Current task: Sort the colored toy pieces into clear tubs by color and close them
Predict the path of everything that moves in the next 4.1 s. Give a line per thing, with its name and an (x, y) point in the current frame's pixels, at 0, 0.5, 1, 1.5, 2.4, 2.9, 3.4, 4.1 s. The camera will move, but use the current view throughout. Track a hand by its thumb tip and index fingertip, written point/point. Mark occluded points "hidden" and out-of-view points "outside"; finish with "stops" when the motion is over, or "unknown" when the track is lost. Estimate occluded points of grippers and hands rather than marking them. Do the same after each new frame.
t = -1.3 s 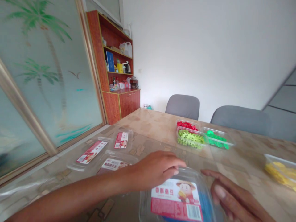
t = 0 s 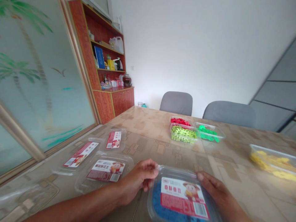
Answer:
clear tub of blue pieces: (181, 202) (188, 203) (190, 206) (189, 204) (188, 206) (190, 205) (188, 202) (186, 203)
clear lid with red label and cartoon farmer: (183, 197) (189, 200) (190, 202) (189, 200) (188, 200) (189, 199) (186, 196) (184, 198)
left hand: (161, 173)/(158, 171) (164, 180)/(158, 179) (165, 183)/(160, 181) (162, 172)/(159, 181) (165, 173)/(160, 179) (165, 172)/(160, 179) (167, 172)/(160, 177) (165, 174)/(159, 176)
right hand: (197, 174)/(194, 186) (199, 170)/(195, 178) (200, 170)/(196, 177) (199, 170)/(198, 180) (197, 170)/(196, 178) stops

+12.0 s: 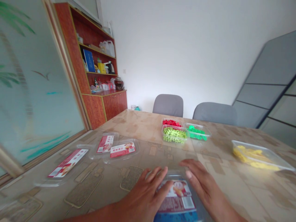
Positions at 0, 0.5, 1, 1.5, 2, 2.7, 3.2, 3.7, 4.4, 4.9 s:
clear tub of blue pieces: (178, 205) (177, 205) (172, 205) (169, 204) (174, 186) (174, 186) (174, 186) (169, 185) (248, 185) (280, 191)
clear lid with maroon label: (175, 197) (174, 198) (170, 196) (167, 196) (173, 177) (174, 177) (174, 177) (169, 176) (245, 176) (279, 182)
left hand: outside/(174, 186) outside/(172, 185) outside/(169, 183) (151, 205)/(164, 181) (165, 212)/(170, 172) (164, 210)/(171, 172) (166, 214)/(167, 164) (162, 212)/(165, 161) (214, 205)/(212, 164) (203, 216)/(209, 180)
right hand: (184, 173)/(177, 167) (179, 186)/(175, 167) (178, 198)/(169, 174) (177, 204)/(164, 182) (204, 213)/(191, 190) (203, 186)/(196, 185) (202, 177)/(195, 168) (181, 217)/(171, 166) (263, 200)/(245, 169) (294, 201)/(278, 180)

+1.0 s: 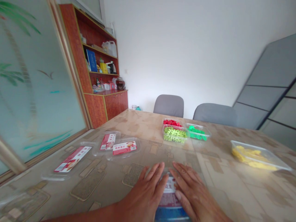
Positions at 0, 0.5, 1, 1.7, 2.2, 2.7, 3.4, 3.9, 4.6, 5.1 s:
clear tub of blue pieces: (172, 200) (169, 199) (174, 182) (175, 183) (175, 182) (170, 182) (247, 184) (278, 190) (275, 188) hidden
clear lid with maroon label: (170, 192) (168, 192) (174, 174) (174, 174) (175, 173) (170, 173) (244, 175) (277, 182) (282, 180) hidden
left hand: (168, 220)/(170, 179) (152, 199)/(165, 177) (166, 206)/(171, 169) (165, 204)/(172, 169) (166, 207)/(168, 161) (162, 206)/(166, 159) (213, 201)/(211, 162) (201, 210)/(208, 178) (200, 221)/(208, 190) (174, 205)/(182, 176)
right hand: (178, 193)/(170, 171) (177, 199)/(165, 178) (202, 207)/(191, 186) (203, 182)/(196, 182) (202, 174)/(194, 166) (181, 212)/(172, 163) (261, 198)/(244, 168) (292, 201)/(276, 180) (242, 160)/(233, 153) unknown

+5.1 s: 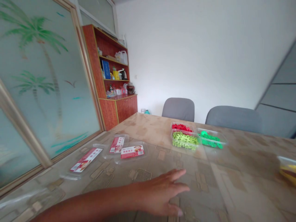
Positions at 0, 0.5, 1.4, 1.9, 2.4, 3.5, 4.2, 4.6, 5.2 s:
clear lid with red label and red-hatted figure: (117, 144) (117, 144) (117, 144) (117, 145) (117, 144) (174, 183) (175, 201) (175, 197) (153, 152)
clear tub of lime green pieces: (185, 141) (185, 141) (181, 154) (178, 170) (172, 201) stops
left hand: outside/(193, 190) (161, 185)/(170, 169) (164, 159)/(166, 147) (121, 138)/(125, 134) (121, 133)/(119, 134) (152, 166)/(155, 156) (147, 193)/(156, 170) (152, 193)/(154, 168) (142, 158)/(142, 150)

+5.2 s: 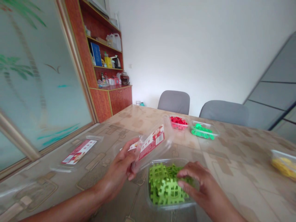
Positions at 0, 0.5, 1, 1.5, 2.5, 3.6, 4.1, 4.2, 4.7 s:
clear lid with red label and red-hatted figure: (151, 143) (159, 155) (171, 181) (170, 185) (171, 179) stops
left hand: (140, 150)/(139, 141) (141, 155)/(141, 144) (147, 167)/(147, 152) (149, 173)/(149, 156) (155, 184)/(146, 158) (151, 163)/(154, 165) (152, 164)/(152, 167) (152, 164)/(151, 166) (151, 159)/(149, 168)
right hand: (177, 181)/(178, 182) (185, 173)/(185, 178) (191, 158)/(190, 170) (191, 168)/(186, 164) (185, 159)/(183, 161) unknown

